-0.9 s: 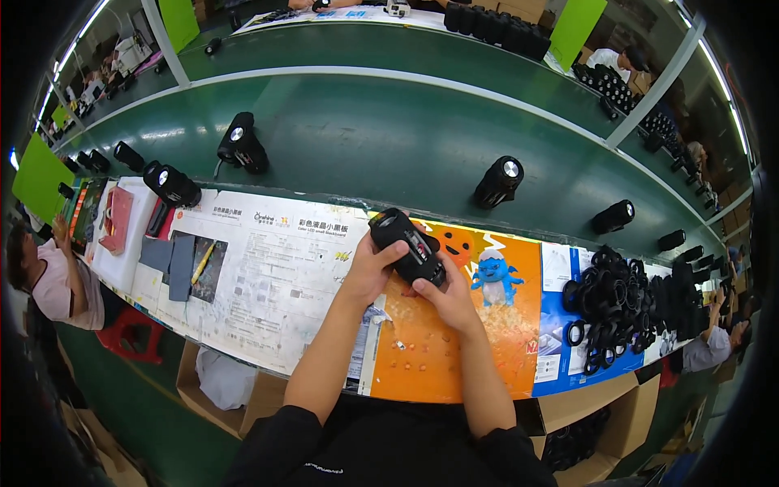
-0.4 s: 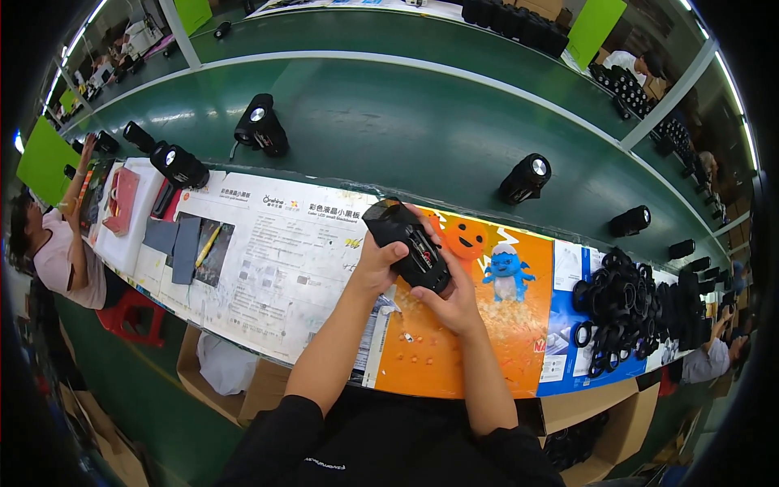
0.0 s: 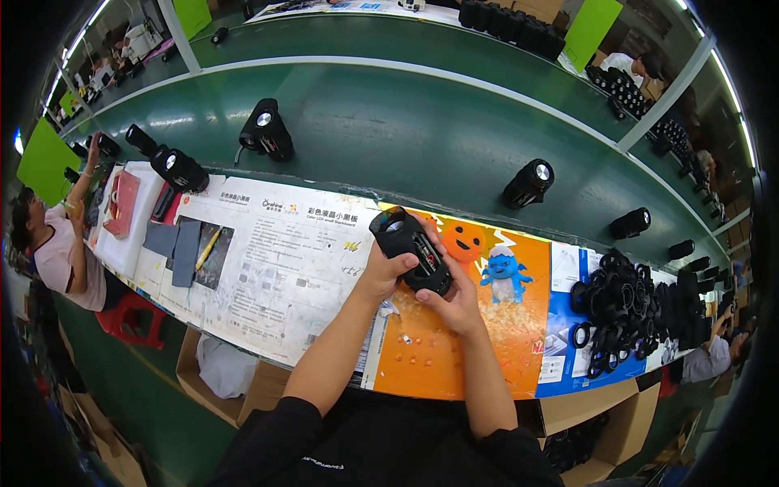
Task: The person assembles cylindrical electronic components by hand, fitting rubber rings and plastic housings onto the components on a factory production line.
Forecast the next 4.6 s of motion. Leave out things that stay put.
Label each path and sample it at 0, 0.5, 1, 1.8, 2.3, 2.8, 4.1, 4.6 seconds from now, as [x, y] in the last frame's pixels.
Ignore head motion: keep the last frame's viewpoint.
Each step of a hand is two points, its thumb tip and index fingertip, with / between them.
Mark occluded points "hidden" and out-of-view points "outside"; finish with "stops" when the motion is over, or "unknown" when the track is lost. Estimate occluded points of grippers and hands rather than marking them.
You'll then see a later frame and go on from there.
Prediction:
black cylindrical speaker body: [411, 251] [416, 252] [424, 253] [446, 269] [446, 271] [446, 270] [470, 277] [470, 277]
black rubber ring: [581, 335] [581, 335] [581, 335] [572, 325] [567, 320] [507, 291] [488, 265] [488, 264]
left hand: [417, 260]/[421, 219] [422, 263]/[430, 224] [427, 263]/[433, 227] [450, 277]/[443, 236] [455, 279]/[448, 234] [460, 276]/[452, 235] [484, 296]/[479, 247] [484, 298]/[477, 242]
right hand: [416, 295]/[432, 248] [422, 292]/[436, 246] [423, 294]/[439, 246] [585, 324]/[589, 308] [578, 316]/[583, 313] [501, 289]/[513, 280] [495, 285]/[499, 274] [493, 283]/[466, 260]

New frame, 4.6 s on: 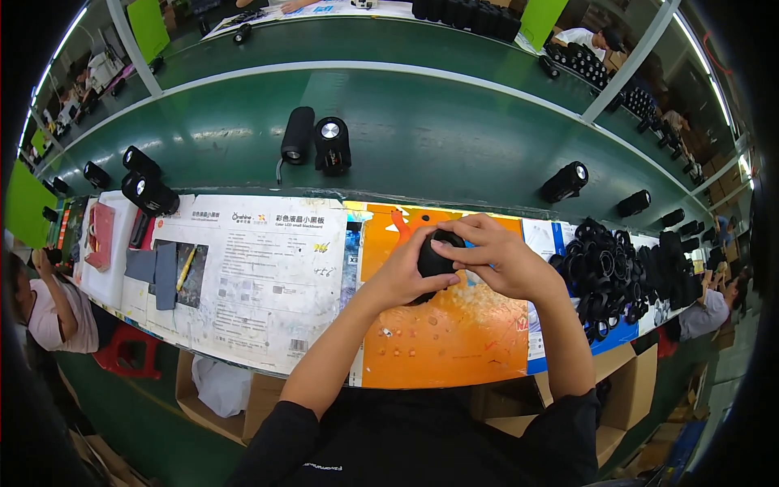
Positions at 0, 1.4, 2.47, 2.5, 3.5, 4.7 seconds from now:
black cylindrical speaker body: [436, 262] [443, 270] [484, 161] [484, 162] [514, 164] [514, 164]
black cylindrical speaker body: [332, 145] [332, 145] [394, 142] [397, 142] [389, 237] [405, 246]
left hand: [457, 282]/[443, 228] [459, 290]/[447, 247] [411, 153]/[379, 120] [414, 152]/[384, 121] [389, 232]/[390, 201] [392, 234]/[393, 216]
right hand: [464, 265]/[432, 246] [420, 231]/[418, 244] [481, 155]/[494, 133] [480, 154]/[492, 131] [400, 285]/[419, 238] [406, 282]/[418, 244]

